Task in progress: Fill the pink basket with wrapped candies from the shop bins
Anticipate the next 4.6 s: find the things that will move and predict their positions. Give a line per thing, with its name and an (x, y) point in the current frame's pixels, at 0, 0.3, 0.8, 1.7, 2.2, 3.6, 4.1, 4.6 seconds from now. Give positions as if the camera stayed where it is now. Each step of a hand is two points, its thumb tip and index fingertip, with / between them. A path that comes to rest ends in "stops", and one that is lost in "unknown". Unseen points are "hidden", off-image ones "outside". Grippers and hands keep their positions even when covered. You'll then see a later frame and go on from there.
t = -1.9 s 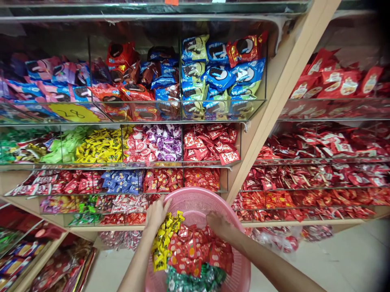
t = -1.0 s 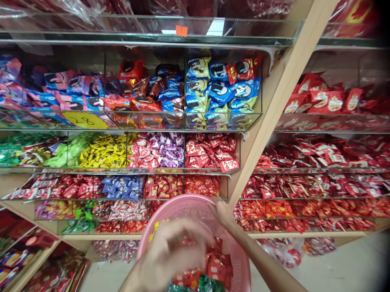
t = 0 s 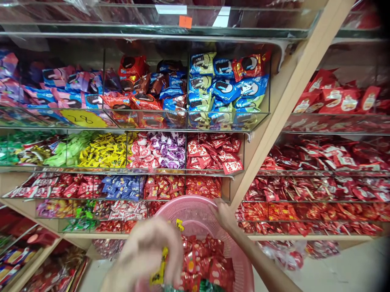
red dotted candy packet: hidden hidden hidden hidden (210, 188) (214, 239) stops
left hand: (158, 228)/(171, 218) (169, 202)/(166, 207) (168, 205)/(165, 209) stops
right hand: (212, 204)/(212, 203) (211, 204)/(212, 204) (209, 177)/(208, 181) (209, 182)/(212, 184) (211, 184)/(213, 184) (215, 232)/(209, 234) unknown

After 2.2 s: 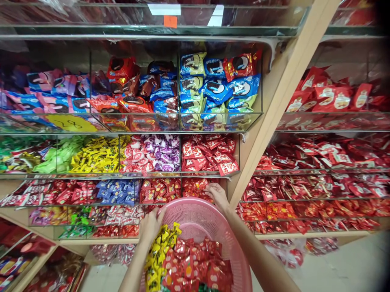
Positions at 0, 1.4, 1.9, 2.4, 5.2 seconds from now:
pink plastic basket: (196, 253) (195, 262) (195, 262) (195, 261) (195, 257)
red dotted candy packet: (207, 191) (212, 243) (211, 243) (211, 244) hidden
right hand: (207, 186)/(210, 185) (213, 236)/(206, 238) unknown

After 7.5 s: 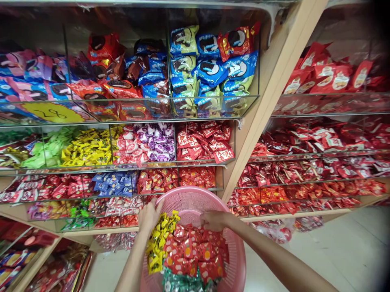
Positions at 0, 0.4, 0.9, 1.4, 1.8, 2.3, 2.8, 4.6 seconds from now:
red dotted candy packet: hidden hidden hidden hidden (204, 177) (198, 188) (199, 200) (207, 235)

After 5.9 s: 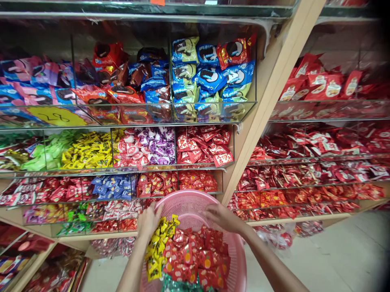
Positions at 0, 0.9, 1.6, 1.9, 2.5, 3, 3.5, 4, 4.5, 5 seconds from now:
red dotted candy packet: hidden hidden (194, 186) (194, 192) (194, 197) (193, 203) (193, 210) (205, 230) (205, 238) (205, 242)
right hand: (205, 212)/(207, 219) (190, 181)/(190, 180) (203, 184)/(205, 186) (205, 189)/(204, 190) (207, 198)/(205, 195) (201, 208)/(199, 199) (202, 213)/(202, 192) (209, 231)/(199, 221) (214, 240)/(197, 234) (214, 242)/(200, 245)

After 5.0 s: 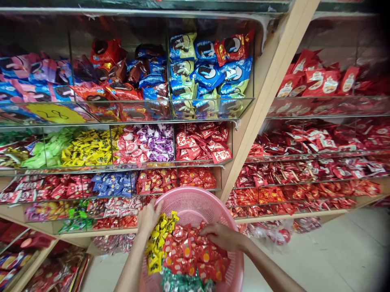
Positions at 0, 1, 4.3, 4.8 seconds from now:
pink plastic basket: (191, 246) (191, 244) (49, 255) (55, 250)
left hand: (163, 202)/(157, 202) (162, 202)/(157, 202) (41, 214)/(35, 228) (46, 212)/(38, 224)
right hand: (212, 237)/(199, 240) (207, 218)/(200, 209) (96, 227)/(107, 223) (118, 200)/(131, 198)

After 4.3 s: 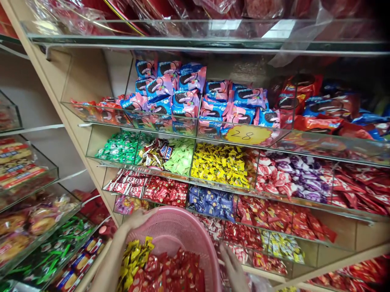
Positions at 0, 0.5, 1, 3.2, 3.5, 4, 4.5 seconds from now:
pink plastic basket: (168, 261) (171, 257) (167, 264) (171, 270) (172, 265) stops
left hand: (156, 211)/(148, 223) (159, 210)/(150, 219) (160, 210)/(149, 217) (166, 209)/(155, 220) (166, 208)/(155, 218) stops
right hand: (221, 248)/(218, 243) (231, 219)/(237, 220) (236, 219)/(240, 220) unknown

